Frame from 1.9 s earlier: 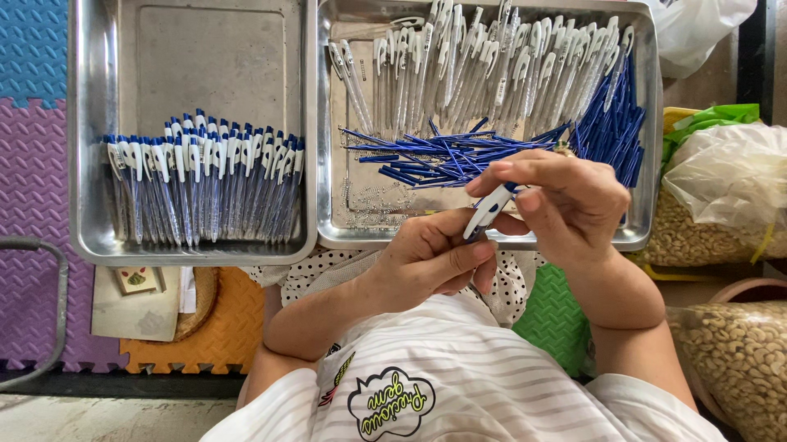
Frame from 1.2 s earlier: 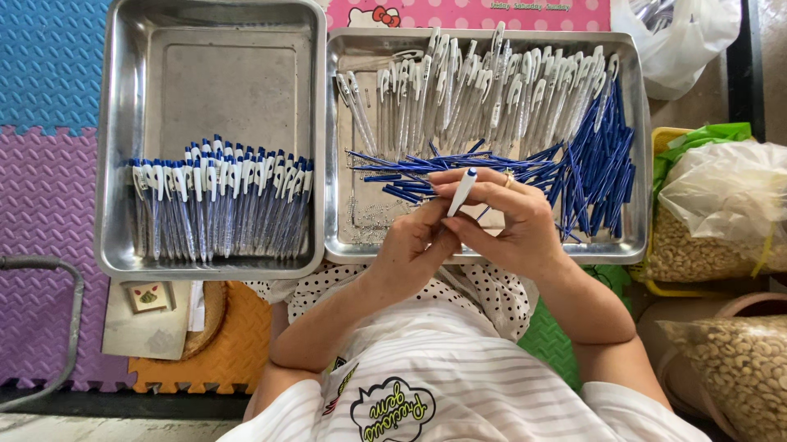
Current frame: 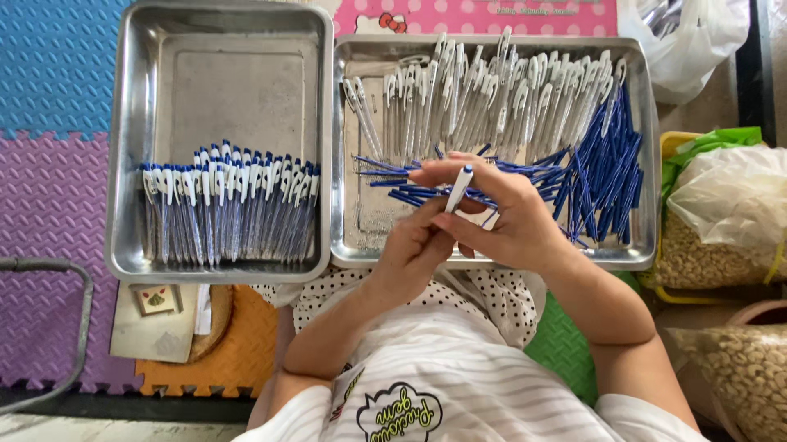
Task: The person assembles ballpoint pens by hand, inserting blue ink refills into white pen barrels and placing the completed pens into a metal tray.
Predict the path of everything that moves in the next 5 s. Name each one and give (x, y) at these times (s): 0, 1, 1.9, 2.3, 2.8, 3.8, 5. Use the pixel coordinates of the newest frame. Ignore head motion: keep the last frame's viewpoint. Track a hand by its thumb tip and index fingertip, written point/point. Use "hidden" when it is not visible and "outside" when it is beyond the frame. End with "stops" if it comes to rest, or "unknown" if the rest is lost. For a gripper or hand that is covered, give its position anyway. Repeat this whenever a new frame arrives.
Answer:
assembled blue and white pen: (455, 196) (444, 199) (412, 188) (196, 182) (164, 204) hidden hidden
left hand: (457, 222)/(481, 196) (451, 228)/(467, 208) (409, 216)/(422, 186) (211, 191)/(195, 179) (184, 198)/(157, 181) (384, 239)/(380, 227) (388, 245)/(390, 230)
right hand: (430, 224)/(420, 168) (430, 221)/(404, 188) (498, 218)/(472, 207) (507, 221)/(496, 216) (506, 219)/(494, 214) (512, 215)/(501, 209) (489, 218)/(484, 216)

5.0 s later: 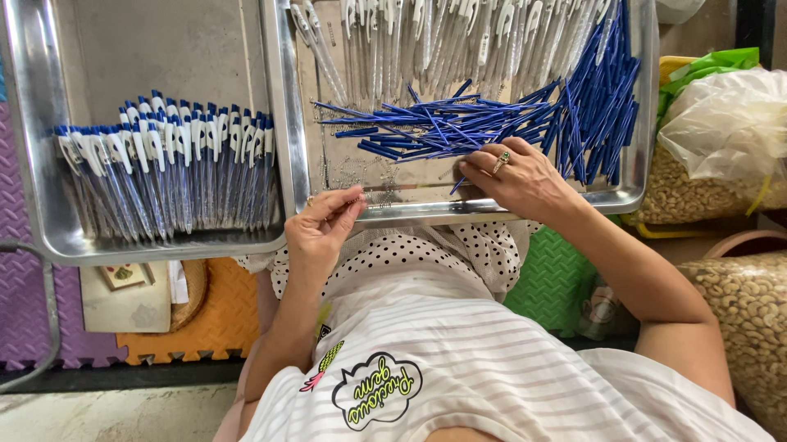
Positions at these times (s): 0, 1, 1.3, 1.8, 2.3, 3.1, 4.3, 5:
clear pen barrel with white clip: (326, 52) (326, 52) (326, 52) (326, 52) (326, 52) (325, 48) (407, 225) (405, 219)
thin blue ink refill: (467, 179) (488, 213) (475, 220) (445, 222) (456, 221) (523, 180) (510, 165) (504, 166)
small metal spring: (363, 195) (390, 233) (394, 234) (399, 234) hidden hidden (464, 192) (458, 188)
left hand: (359, 209)/(361, 193) (400, 240)/(393, 223) (404, 240)/(396, 224) (410, 235)/(405, 226) (449, 243)/(450, 220) (336, 52)/(321, 16) (406, 250)/(423, 195) (402, 245)/(417, 198)
right hand: (469, 171)/(464, 170) (461, 227)/(484, 210) (452, 234)/(474, 218) (464, 223)/(452, 212) (475, 209)/(461, 204) (531, 174)/(528, 167) (536, 156)/(526, 148) (523, 160)/(516, 152)

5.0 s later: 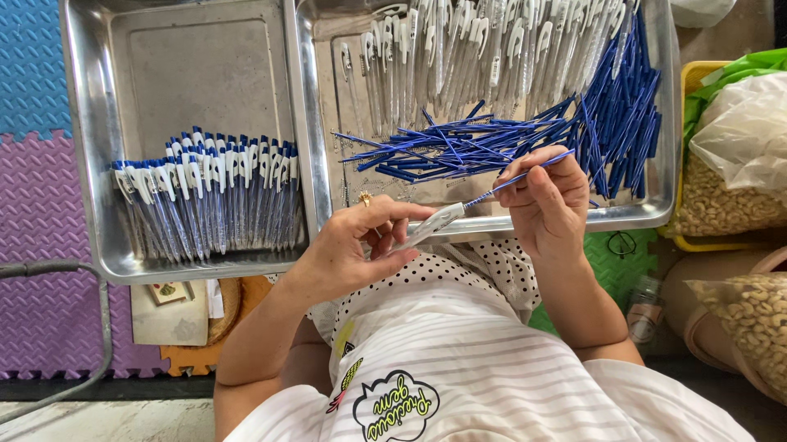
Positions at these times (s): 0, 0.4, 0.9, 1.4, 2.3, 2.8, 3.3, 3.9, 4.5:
clear pen barrel with white clip: (421, 232) (425, 227) (433, 208) (413, 221) (360, 224) (366, 223) (405, 225) (393, 218) (404, 237)
blue pen plunger: hidden hidden hidden hidden hidden hidden (516, 216) (449, 239) (491, 223)
left hand: (417, 257)/(430, 212) (420, 245)/(434, 212) (430, 233)/(431, 195) (416, 240)/(408, 207) (375, 239)/(358, 202) (381, 241)/(366, 204) (415, 249)/(411, 222) (431, 237)/(434, 224) (437, 248)/(447, 234)
right hand: (538, 172)/(531, 164) (504, 180)/(503, 172) (465, 183)/(457, 163) (428, 244)/(426, 188) (521, 171)/(520, 174) (528, 169)/(521, 172) (518, 220)/(513, 200) (475, 263)/(465, 242) (519, 231)/(512, 214)

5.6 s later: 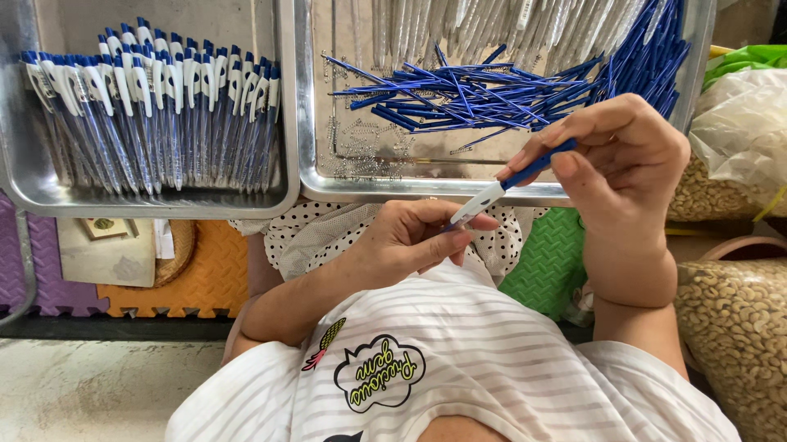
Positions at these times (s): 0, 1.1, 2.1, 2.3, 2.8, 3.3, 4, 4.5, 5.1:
clear pen barrel with white clip: (471, 210) (477, 198) (482, 186) (479, 179) (479, 173) (480, 174) (483, 174) (500, 180) (498, 181)
blue pen plunger: (537, 165) (536, 144) (542, 132) (532, 131) (538, 119) (535, 129) (525, 128) (552, 133) (548, 137)
left hand: (466, 237)/(491, 223) (468, 229)/(496, 213) (470, 224)/(505, 213) (470, 217)/(501, 202) (467, 214)/(504, 199) (470, 218)/(504, 199) (477, 217)/(510, 202) (487, 224)/(527, 208) (485, 224)/(522, 207)
right hand: (558, 156)/(562, 136) (543, 134)/(560, 114) (548, 130)/(534, 117) (535, 141)/(529, 119) (557, 121)/(532, 98) (535, 131)/(526, 123) (542, 110)/(533, 98) (567, 111)/(554, 105) (565, 119)/(557, 108)

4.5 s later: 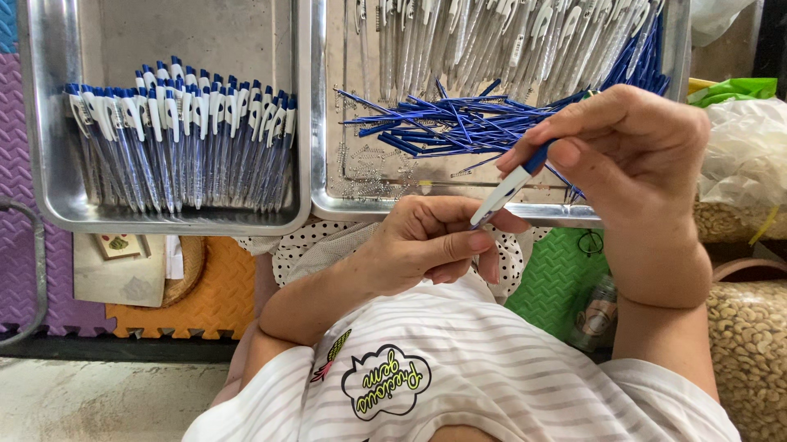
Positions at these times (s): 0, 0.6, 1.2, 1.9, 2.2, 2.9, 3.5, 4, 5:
clear pen barrel with white clip: (496, 200) (493, 201) (493, 194) (492, 186) (496, 188) (504, 194) (505, 186) (500, 185) (502, 191)
left hand: (485, 239)/(520, 225) (483, 238)/(516, 224) (482, 232)/(520, 219) (484, 227)/(520, 211) (486, 227)/(522, 214) (488, 234)/(525, 222) (493, 226)/(529, 211) (493, 224)/(525, 205) (490, 228)/(526, 217)
right hand: (548, 140)/(538, 136) (545, 146)/(540, 138) (536, 159)/(520, 145) (524, 152)/(515, 159) (533, 138)/(519, 138) (536, 147)/(518, 156) (545, 128)/(531, 134) (541, 133)/(524, 138) (537, 140)/(530, 139)

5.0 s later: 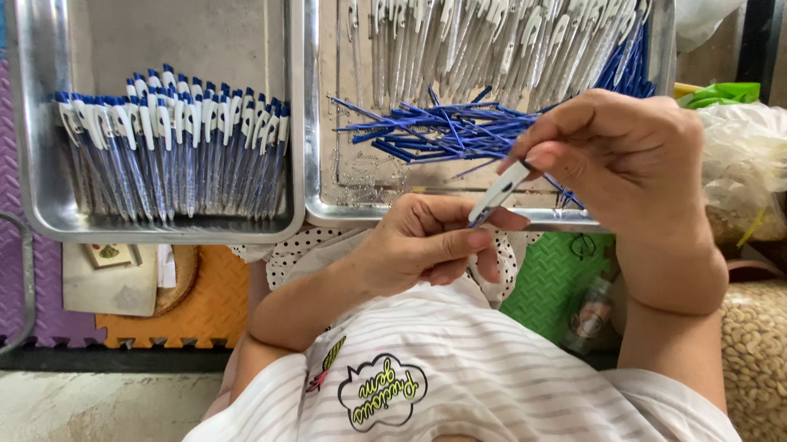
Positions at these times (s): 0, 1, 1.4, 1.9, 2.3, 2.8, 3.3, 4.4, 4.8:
clear pen barrel with white clip: (494, 198) (493, 196) (499, 187) (501, 199) (496, 209) (489, 212) (485, 214) (493, 209) (494, 205)
blue pen plunger: (528, 162) (527, 164) (533, 150) (578, 133) (585, 142) (570, 159) (569, 147) (558, 153) (557, 148)
left hand: (484, 234)/(519, 223) (484, 234)/(519, 220) (490, 227)/(524, 206) (488, 235)/(523, 219) (482, 242)/(517, 235) (477, 244)/(513, 243) (473, 246)/(507, 246) (480, 241)/(516, 239) (483, 243)/(518, 231)
right hand: (528, 147)/(521, 146) (543, 172)/(515, 150) (537, 137)/(539, 140) (634, 93)/(620, 80) (659, 86)/(639, 78) (625, 110)/(622, 102) (596, 130)/(580, 103) (559, 144)/(563, 130) (552, 144)/(556, 130)

